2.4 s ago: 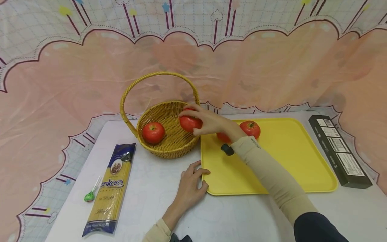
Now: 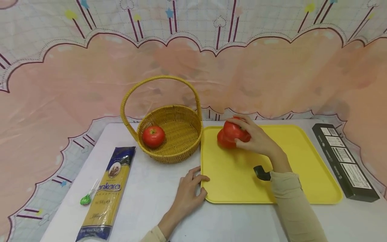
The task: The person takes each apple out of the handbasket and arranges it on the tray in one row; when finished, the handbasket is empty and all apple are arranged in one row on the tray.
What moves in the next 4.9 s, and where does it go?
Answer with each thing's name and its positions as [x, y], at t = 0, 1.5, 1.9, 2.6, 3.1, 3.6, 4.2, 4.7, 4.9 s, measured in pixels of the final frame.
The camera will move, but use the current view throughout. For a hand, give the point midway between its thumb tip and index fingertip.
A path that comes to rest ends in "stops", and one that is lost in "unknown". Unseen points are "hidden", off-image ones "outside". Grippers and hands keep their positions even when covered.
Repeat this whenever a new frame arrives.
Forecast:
red apple: [236, 130] [260, 124] [265, 123] [271, 126] [273, 131] [273, 135] stops
right hand: [227, 132] [252, 121] [257, 120] [263, 122] [265, 124] [265, 128] [265, 128] unknown

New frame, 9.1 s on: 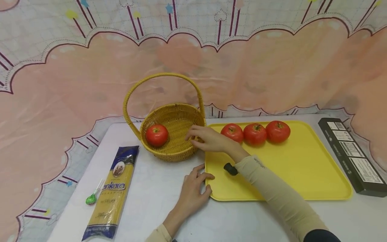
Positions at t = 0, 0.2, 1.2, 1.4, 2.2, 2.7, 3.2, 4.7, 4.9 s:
red apple: [157, 135] [157, 135] [157, 135] [157, 135] [156, 136] [159, 137] [165, 137] [179, 132] [183, 133]
right hand: [185, 142] [185, 144] [164, 138] [157, 136] [151, 141] [152, 145] [156, 143] [168, 137] [171, 138]

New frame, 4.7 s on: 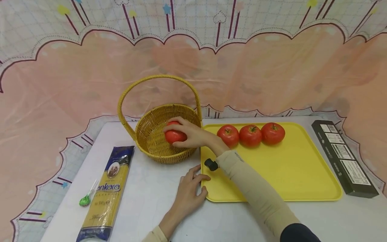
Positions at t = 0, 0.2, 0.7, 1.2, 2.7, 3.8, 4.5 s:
red apple: [175, 132] [179, 133] [190, 132] [202, 133] [243, 130] [265, 125] [276, 123]
right hand: [165, 138] [168, 138] [179, 137] [190, 138] [231, 132] [252, 122] [264, 119]

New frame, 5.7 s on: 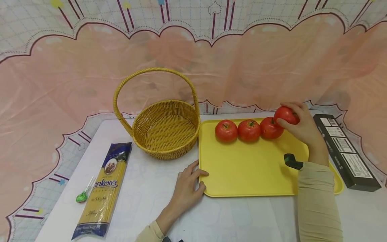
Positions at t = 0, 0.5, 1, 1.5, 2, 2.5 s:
red apple: [287, 117] [291, 118] [294, 119] [295, 121] [294, 125] [294, 127]
right hand: [275, 112] [280, 112] [286, 110] [288, 113] [286, 117] [282, 122]

